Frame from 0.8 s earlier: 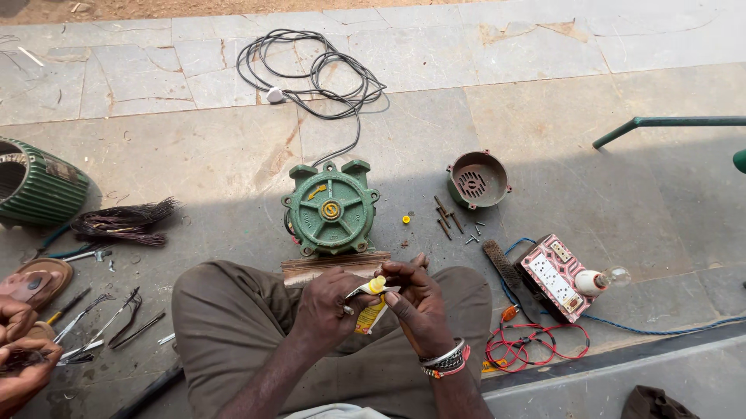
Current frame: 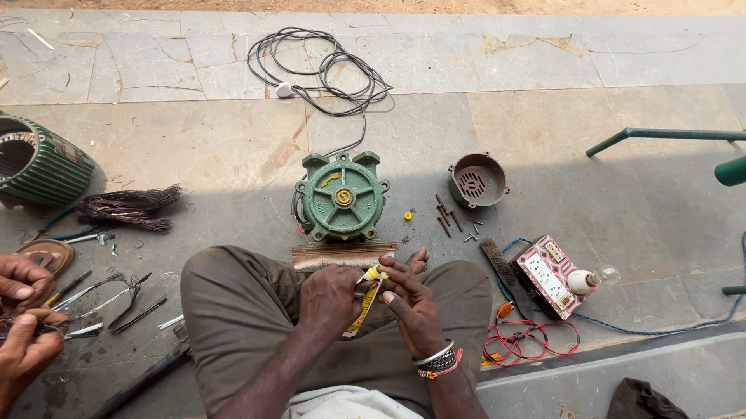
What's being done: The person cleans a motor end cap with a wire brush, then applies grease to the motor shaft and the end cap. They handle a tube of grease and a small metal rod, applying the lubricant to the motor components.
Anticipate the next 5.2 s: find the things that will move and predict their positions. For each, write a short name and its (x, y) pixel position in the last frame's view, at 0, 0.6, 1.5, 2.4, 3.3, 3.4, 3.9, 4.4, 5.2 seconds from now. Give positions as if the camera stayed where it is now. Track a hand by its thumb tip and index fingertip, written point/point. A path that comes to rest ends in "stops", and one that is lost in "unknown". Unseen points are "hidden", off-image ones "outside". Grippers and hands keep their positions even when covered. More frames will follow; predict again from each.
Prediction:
yellow and white grease tube: (365, 300) (346, 302) (326, 336) stops
left hand: (366, 288)/(361, 281) (350, 297)/(351, 284) (353, 294)/(354, 288) (352, 302)/(348, 289) (353, 311)/(354, 298) (351, 311)/(354, 296) (347, 305)/(354, 294) (345, 284)/(351, 285) (363, 299)/(352, 296)
right hand: (389, 297)/(386, 268) (428, 300)/(424, 268) (376, 311)/(392, 262) (388, 305)/(382, 271) (390, 303)/(384, 259) (385, 307)/(382, 264) (380, 317)/(381, 265) (382, 314)/(381, 262) (387, 314)/(384, 263)

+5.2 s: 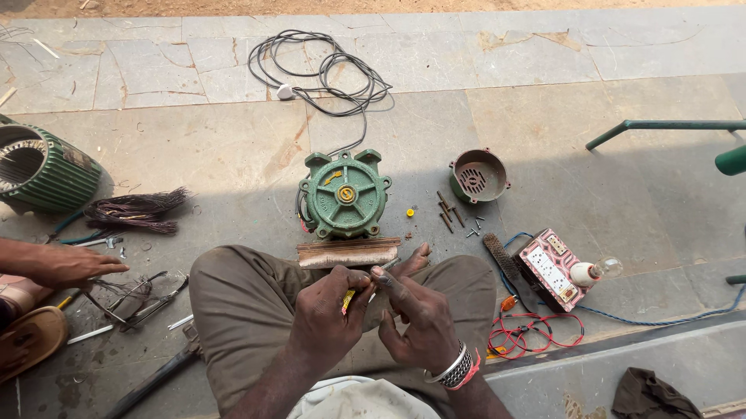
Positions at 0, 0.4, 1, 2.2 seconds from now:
small metal rod: (365, 275) (382, 270) (367, 270) (379, 271)
left hand: (372, 287)/(362, 284) (363, 293)/(364, 285) (357, 293)/(360, 280) (358, 274)/(360, 273)

